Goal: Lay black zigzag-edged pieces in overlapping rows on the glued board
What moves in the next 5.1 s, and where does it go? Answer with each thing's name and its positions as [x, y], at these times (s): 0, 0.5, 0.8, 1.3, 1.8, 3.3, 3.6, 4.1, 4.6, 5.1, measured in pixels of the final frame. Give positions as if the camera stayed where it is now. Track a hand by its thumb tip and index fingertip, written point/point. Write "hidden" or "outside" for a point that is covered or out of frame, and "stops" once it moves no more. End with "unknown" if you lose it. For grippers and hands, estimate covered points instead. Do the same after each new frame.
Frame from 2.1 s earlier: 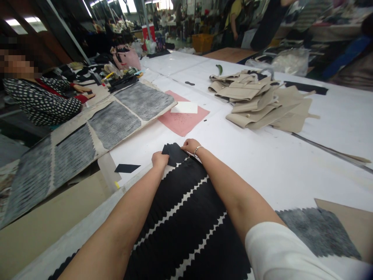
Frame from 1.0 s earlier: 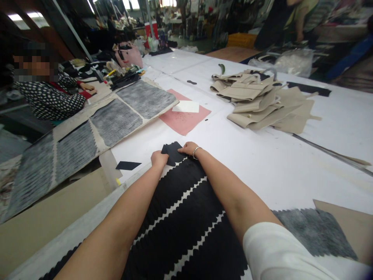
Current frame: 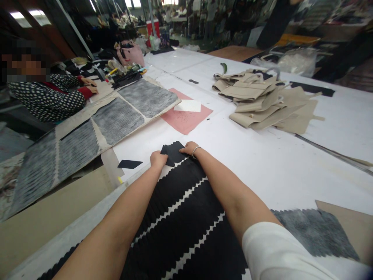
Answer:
small stack of black pointed fabric pieces: [173, 152] [171, 153] [171, 154] [170, 155] [169, 157] [165, 158] [165, 159] [163, 160] [161, 162] [159, 162]
left hand: [166, 157]/[165, 157] [166, 157]/[165, 157] [165, 157]/[164, 157] [165, 158]/[163, 158] [165, 159]/[163, 158] [162, 160]/[160, 160] [163, 161]/[160, 160] [160, 162]/[157, 162] [159, 163]/[156, 163] [159, 163]/[155, 164]
right hand: [179, 152]/[185, 150] [176, 152]/[184, 150] [176, 153]/[184, 150] [176, 153]/[184, 149] [176, 153]/[183, 145] [171, 155]/[171, 154] [172, 156]/[171, 154] [172, 156]/[172, 153] [171, 155]/[171, 154] [167, 157]/[170, 153]

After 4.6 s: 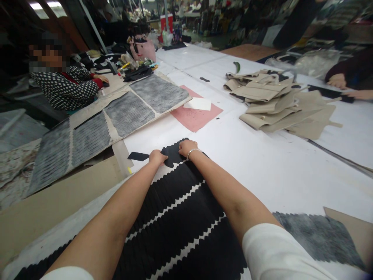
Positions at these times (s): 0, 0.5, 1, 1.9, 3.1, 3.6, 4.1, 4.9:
small stack of black pointed fabric pieces: [170, 156] [168, 157] [165, 160] [163, 162] [160, 165] [161, 166] [154, 155] [165, 161]
left hand: [168, 157]/[165, 157] [167, 158]/[164, 159] [165, 160]/[159, 156] [164, 161]/[160, 159] [162, 162]/[156, 161] [162, 164]/[156, 164] [160, 157]/[156, 158] [165, 158]/[163, 159]
right hand: [181, 151]/[180, 149] [176, 153]/[179, 149] [177, 153]/[179, 148] [173, 154]/[178, 148] [172, 154]/[178, 146] [171, 153]/[177, 146] [167, 157]/[174, 145] [167, 157]/[175, 145]

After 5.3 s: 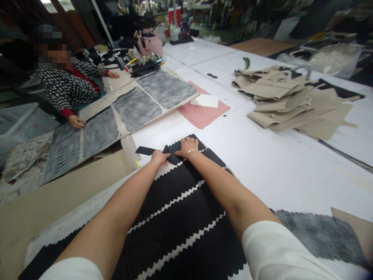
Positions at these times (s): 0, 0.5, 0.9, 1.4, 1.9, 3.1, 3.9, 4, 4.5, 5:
left hand: [171, 154]/[168, 155] [171, 154]/[168, 156] [171, 154]/[168, 156] [168, 156]/[165, 158] [165, 159]/[163, 158] [162, 162]/[158, 159] [159, 193]/[153, 183] [167, 237]/[163, 226] outside outside
right hand: [174, 152]/[182, 141] [174, 154]/[181, 142] [174, 156]/[179, 142] [175, 157]/[179, 143] [175, 157]/[179, 143] [175, 157]/[179, 143] [234, 196]/[232, 190] [251, 245]/[246, 237] outside outside

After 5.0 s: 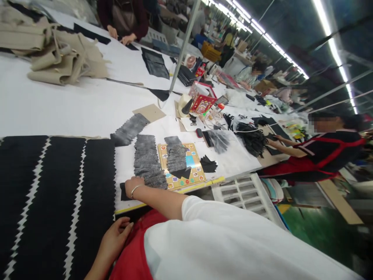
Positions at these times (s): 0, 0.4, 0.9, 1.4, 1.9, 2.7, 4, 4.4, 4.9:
small stack of black pointed fabric pieces: [125, 191] [122, 191] [124, 181] [127, 173] [103, 187] [49, 206] outside outside outside
left hand: [131, 223]/[129, 221] [131, 223]/[127, 219] [124, 181]/[120, 183] [127, 169]/[122, 168] [95, 180]/[93, 182] [64, 203]/[63, 200] [23, 221]/[23, 219] outside outside
right hand: [127, 193]/[127, 186] [126, 196]/[124, 184] [121, 184]/[120, 182] [129, 159]/[121, 169] [104, 185]/[103, 186] [76, 199]/[80, 197] [25, 215]/[42, 199] outside outside

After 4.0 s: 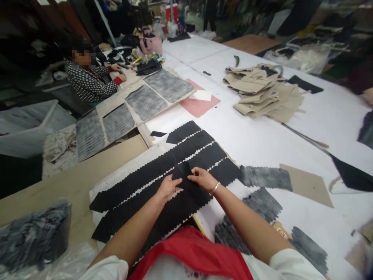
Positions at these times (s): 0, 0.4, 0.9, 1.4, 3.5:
small stack of black pointed fabric pieces: [182, 173] [163, 155] [166, 139] stops
left hand: [185, 179]/[183, 176] [165, 158]/[164, 156] [167, 142]/[166, 139] stops
right hand: [187, 177]/[194, 176] [165, 155]/[172, 154] [169, 138]/[172, 139] [174, 137]/[176, 138] [174, 140]/[176, 140]

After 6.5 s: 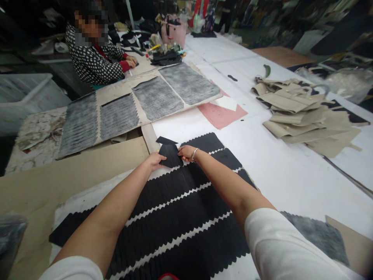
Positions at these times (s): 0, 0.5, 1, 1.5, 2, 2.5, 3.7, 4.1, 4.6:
small stack of black pointed fabric pieces: [170, 156] [165, 157] [160, 159] stops
left hand: [168, 159]/[168, 154] [162, 161]/[164, 154] [158, 163]/[159, 157] stops
right hand: [177, 156]/[176, 155] [175, 155]/[175, 158] [172, 159]/[174, 160] [180, 160]/[180, 158] [186, 156]/[185, 156] [186, 155]/[188, 155] [186, 155]/[187, 154] [186, 155]/[188, 155] [176, 162]/[177, 161]

